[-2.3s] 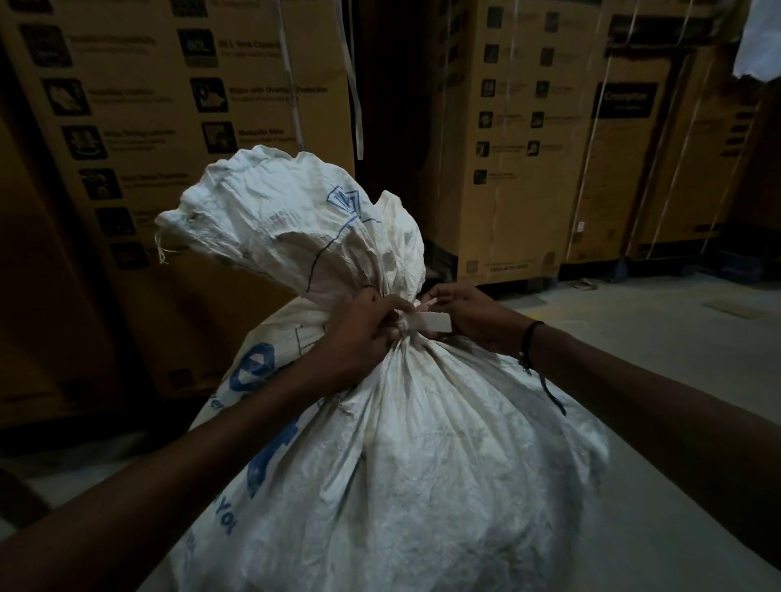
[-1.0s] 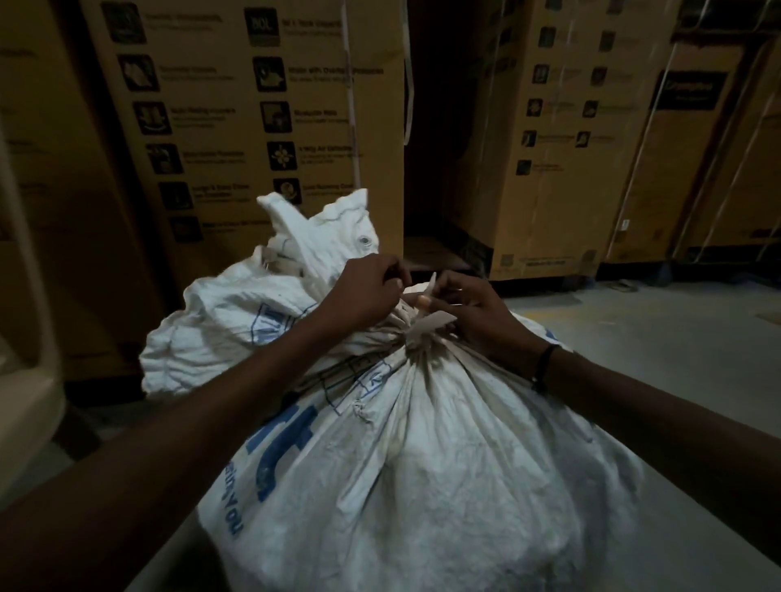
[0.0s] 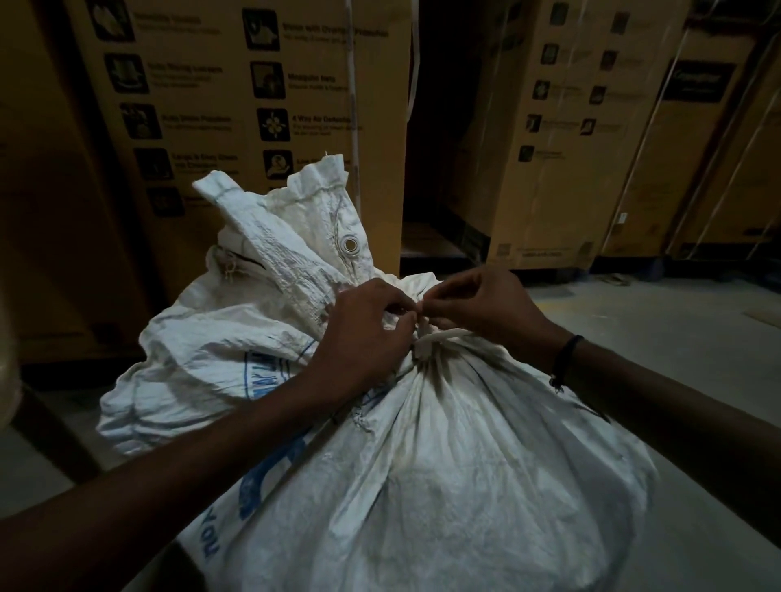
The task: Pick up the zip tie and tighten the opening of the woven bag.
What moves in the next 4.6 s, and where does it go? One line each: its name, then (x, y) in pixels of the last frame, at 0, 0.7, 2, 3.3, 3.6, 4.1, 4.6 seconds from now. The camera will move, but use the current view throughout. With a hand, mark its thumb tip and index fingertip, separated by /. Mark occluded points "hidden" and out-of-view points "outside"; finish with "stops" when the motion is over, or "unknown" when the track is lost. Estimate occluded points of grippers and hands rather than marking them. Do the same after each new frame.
left hand: (408, 312)/(414, 305) (410, 312)/(415, 308) (411, 298)/(409, 305) (419, 320)/(420, 317) (415, 320)/(424, 322) (415, 315)/(425, 315) (427, 320)/(428, 315)
right hand: (426, 308)/(429, 302) (433, 301)/(437, 304) (439, 314)/(429, 315) (446, 329)/(438, 313) stops

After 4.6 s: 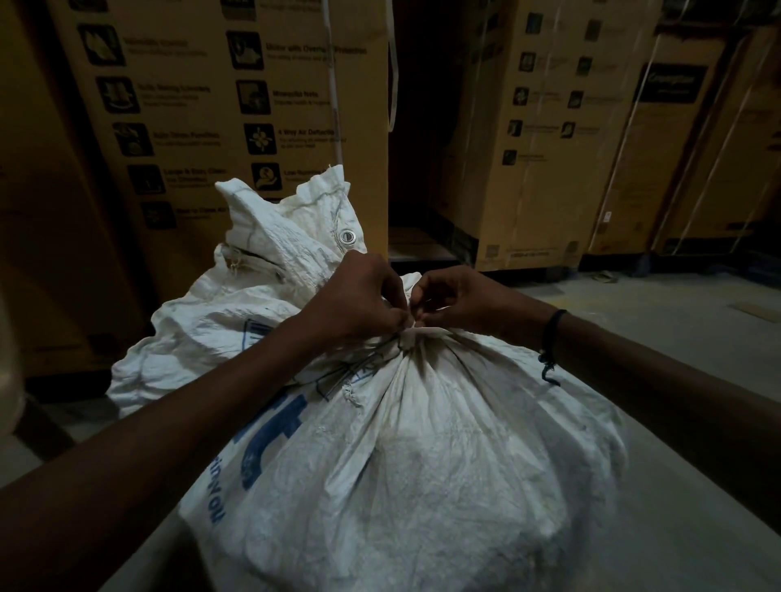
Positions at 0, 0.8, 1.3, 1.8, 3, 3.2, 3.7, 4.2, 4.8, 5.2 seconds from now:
white woven bag with blue print: (393, 421) (393, 420) (399, 425) (402, 412) (368, 260) (371, 174) (389, 125) (363, 40) (364, 201) (397, 258)
white zip tie: (410, 328) (411, 324) (427, 323) (415, 307) (423, 313) stops
left hand: (406, 318)/(408, 314) (404, 314)/(407, 307) (415, 319)/(408, 309) (406, 301)/(407, 303) (303, 159)/(292, 190) (345, 158)/(326, 140) (294, 133)/(255, 108) (370, 71)/(374, 106) (335, 178)/(339, 197) (384, 250)/(365, 275)
right hand: (426, 323)/(416, 310) (427, 319)/(425, 298) (434, 319)/(439, 296) (430, 303)/(429, 287) (326, 160)/(331, 184) (300, 76)/(310, 130) (403, 97)/(412, 112) outside (392, 190)/(391, 210) (408, 223)/(431, 236)

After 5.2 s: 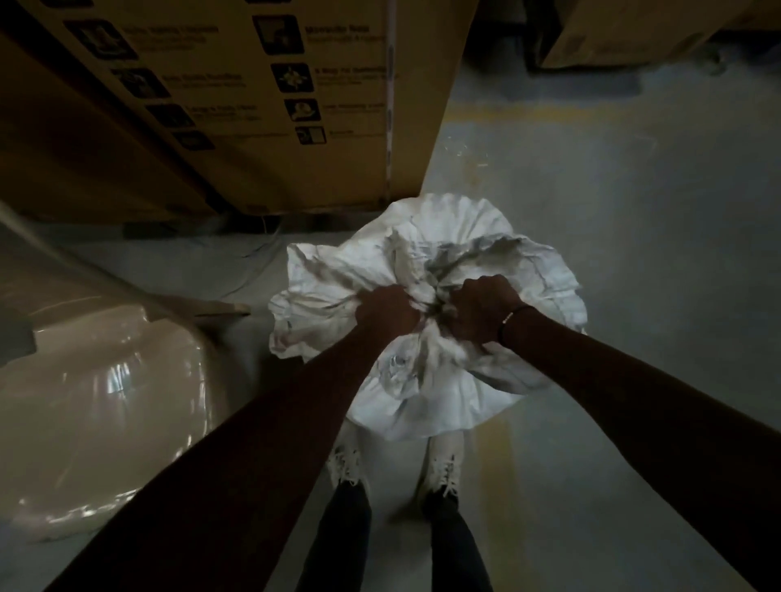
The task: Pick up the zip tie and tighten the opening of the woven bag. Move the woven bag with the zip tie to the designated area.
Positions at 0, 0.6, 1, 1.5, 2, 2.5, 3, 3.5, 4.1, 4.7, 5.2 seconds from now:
white woven bag with blue print: (430, 323) (460, 311) (459, 311) (455, 313) (464, 326) (457, 320) (466, 325) (459, 324) (451, 326) (450, 326) (460, 329)
left hand: (422, 309)/(406, 302) (465, 341)/(465, 264) (469, 347)/(449, 277) (464, 353)/(415, 289) (466, 420)/(359, 306) (449, 320)/(399, 295) (514, 299)/(458, 252) (488, 203)/(474, 203) (407, 221)/(356, 233) (502, 206)/(438, 191) (512, 185)/(480, 207)
right hand: (442, 314)/(459, 300) (467, 309)/(469, 306) (469, 324)/(465, 305) (486, 337)/(479, 306) (579, 334)/(596, 301) (503, 344)/(576, 272) (483, 246)/(491, 233) (463, 253)/(475, 225) (479, 238)/(482, 221) (468, 235)/(458, 224) (478, 232)/(475, 216)

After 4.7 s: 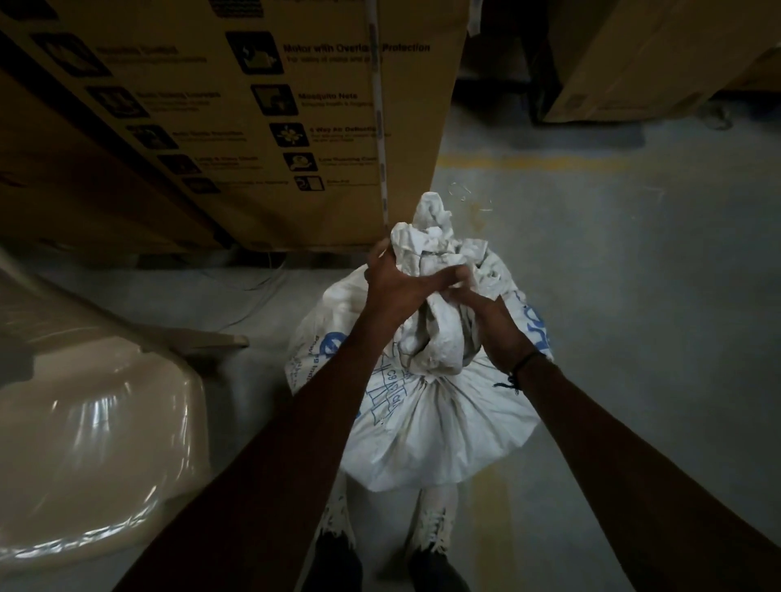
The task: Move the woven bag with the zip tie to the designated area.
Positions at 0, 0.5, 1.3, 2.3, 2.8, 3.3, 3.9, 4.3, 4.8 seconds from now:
white woven bag with blue print: (425, 378) (433, 383) (446, 387) outside hidden hidden hidden hidden hidden
white zip tie: (433, 377) (433, 377) (433, 377) (515, 554) hidden hidden hidden hidden hidden
left hand: (473, 264)/(419, 243) (483, 244)/(459, 261) (470, 276)/(459, 284) (578, 171)/(556, 208) unknown
right hand: (444, 289)/(440, 275) (452, 286)/(454, 268) (472, 272)/(452, 287) (658, 152)/(588, 220) unknown

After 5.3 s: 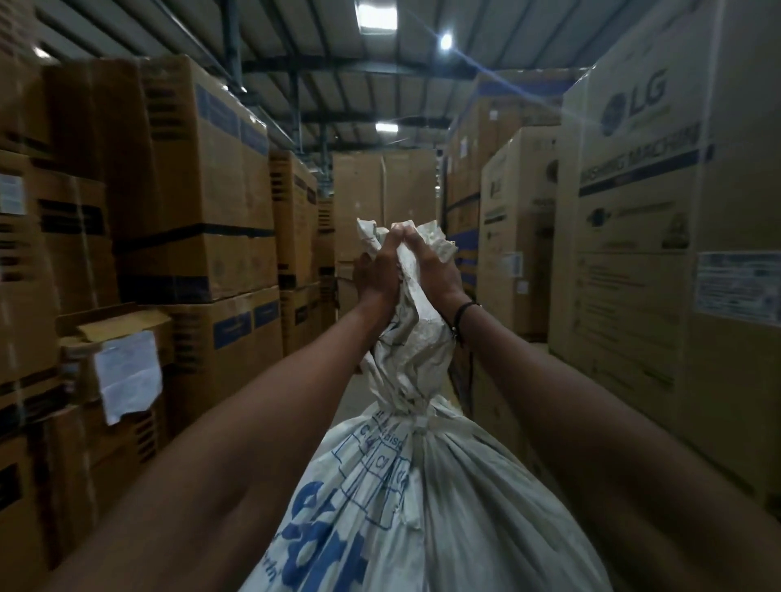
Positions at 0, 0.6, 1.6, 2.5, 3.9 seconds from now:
white woven bag with blue print: (415, 482) (420, 380) (359, 370) (277, 400) (203, 467)
white zip tie: (419, 420) (418, 357) (355, 354) (271, 384) (200, 463)
left hand: (402, 224)/(408, 239) (402, 255)/(405, 260) (334, 306)/(329, 312) (229, 356)/(223, 370) (163, 451)/(163, 462)
right hand: (400, 226)/(395, 246) (403, 255)/(398, 265) (336, 306)/(330, 315) (236, 358)/(235, 363) (166, 453)/(171, 462)

